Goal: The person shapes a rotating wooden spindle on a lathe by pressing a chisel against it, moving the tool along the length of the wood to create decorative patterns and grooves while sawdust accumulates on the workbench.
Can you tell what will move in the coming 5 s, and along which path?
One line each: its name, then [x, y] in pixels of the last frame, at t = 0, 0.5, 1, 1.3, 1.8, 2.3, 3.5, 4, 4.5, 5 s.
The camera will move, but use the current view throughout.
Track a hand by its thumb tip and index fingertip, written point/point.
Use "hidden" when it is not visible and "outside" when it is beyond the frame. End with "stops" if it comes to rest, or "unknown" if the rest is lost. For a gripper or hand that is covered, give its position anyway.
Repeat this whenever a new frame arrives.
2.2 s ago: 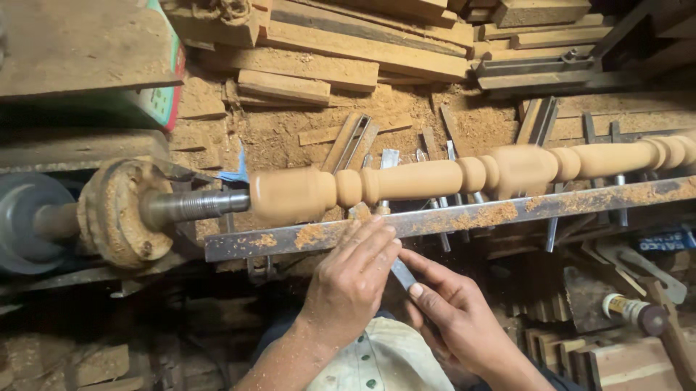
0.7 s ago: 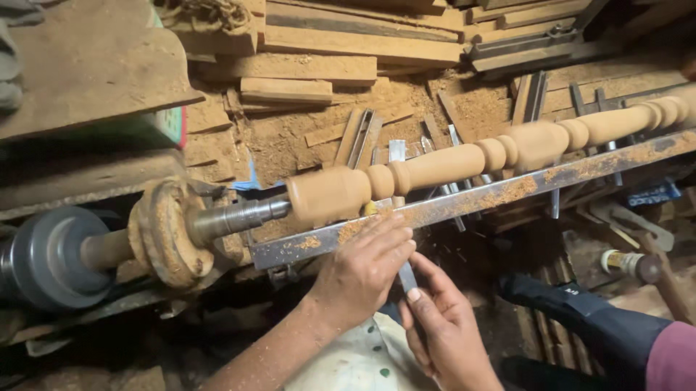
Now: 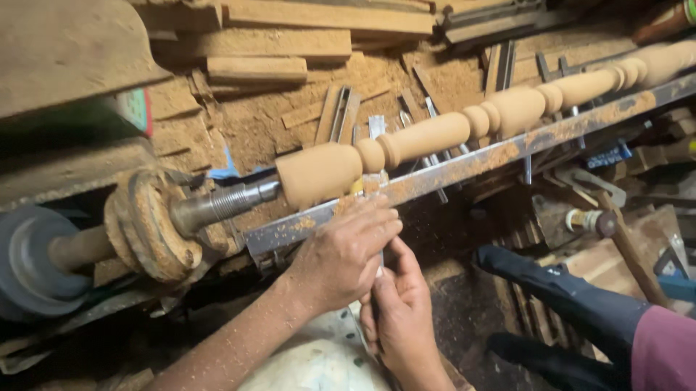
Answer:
flat steel chisel: [380, 264] [347, 247] [370, 253] [391, 255] [419, 242] [440, 223] [389, 244] [409, 246] [425, 240] [396, 245]
left hand: [374, 249]/[395, 221] [368, 266]/[375, 236] [389, 267]/[388, 230] [413, 258]/[403, 219] [437, 246]/[418, 212] [456, 229]/[432, 197] [417, 243]/[409, 213] [438, 249]/[424, 211] [450, 243]/[429, 209] [436, 243]/[419, 216]
right hand: [378, 269]/[383, 234] [318, 268]/[340, 242] [373, 265]/[374, 235] [394, 266]/[389, 233] [426, 255]/[409, 226] [448, 235]/[421, 208] [385, 257]/[382, 225] [411, 264]/[405, 232] [429, 258]/[416, 224] [394, 262]/[392, 228]

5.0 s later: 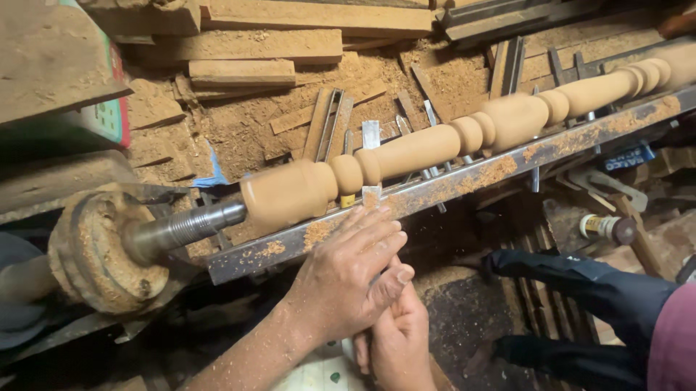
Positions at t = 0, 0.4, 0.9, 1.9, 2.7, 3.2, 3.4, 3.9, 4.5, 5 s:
flat steel chisel: [377, 269] [354, 266] [373, 316] [402, 258] [400, 256] [399, 258] [398, 257] [398, 256] [399, 255] [392, 263]
left hand: [414, 275]/[402, 239] [397, 285]/[388, 244] [362, 320]/[389, 292] [393, 257]/[402, 236] [389, 247]/[395, 230] [390, 245]/[395, 231] [390, 245]/[395, 230] [390, 245]/[395, 230] [389, 248]/[394, 232] [387, 251]/[393, 235]
right hand: [376, 286]/[378, 246] [345, 281]/[339, 267] [378, 335]/[378, 283] [406, 290]/[399, 257] [404, 295]/[390, 255] [403, 294]/[389, 258] [402, 295]/[387, 255] [403, 295]/[389, 257] [408, 296]/[389, 258] [402, 299]/[388, 262]

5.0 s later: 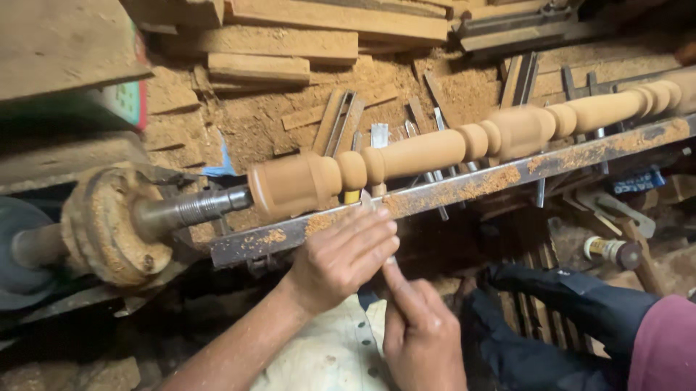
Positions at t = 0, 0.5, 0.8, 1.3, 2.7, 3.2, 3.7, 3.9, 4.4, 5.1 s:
flat steel chisel: [389, 261] [397, 253] [397, 249] [375, 258] [372, 260] [370, 256] [446, 291] [485, 266] [478, 248] [506, 219]
left hand: [385, 249]/[393, 233] [387, 244]/[392, 230] [384, 246]/[391, 231] [365, 252]/[372, 238] [362, 252]/[368, 235] [365, 255]/[373, 244] [445, 283]/[456, 266] [474, 255]/[483, 238] [491, 240]/[504, 224] [494, 238]/[507, 208]
right hand: [397, 298]/[386, 260] [401, 291]/[391, 253] [403, 291]/[390, 252] [379, 300]/[368, 262] [373, 303]/[361, 254] [375, 300]/[370, 258] [438, 319]/[454, 280] [475, 291]/[482, 257] [486, 278]/[484, 240] [511, 238]/[500, 205]

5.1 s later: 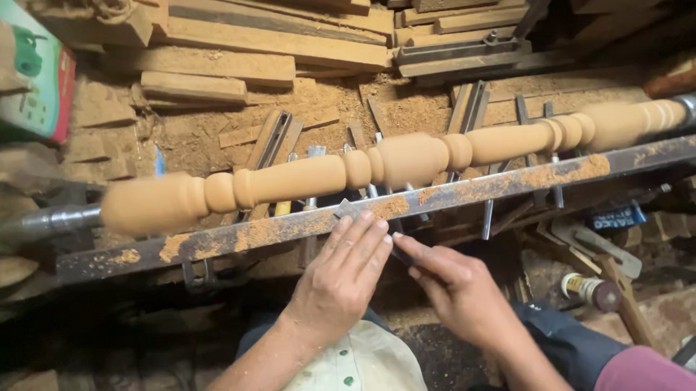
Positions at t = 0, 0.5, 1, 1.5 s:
flat steel chisel: [400, 252] [408, 226] [398, 242] [384, 256]
left hand: [380, 272]/[391, 241] [391, 255]/[392, 211] [376, 249]/[384, 217] [370, 249]/[378, 225]
right hand: [414, 272]/[402, 236] [429, 241]/[409, 214] [416, 262]/[401, 229] [399, 279]/[389, 244]

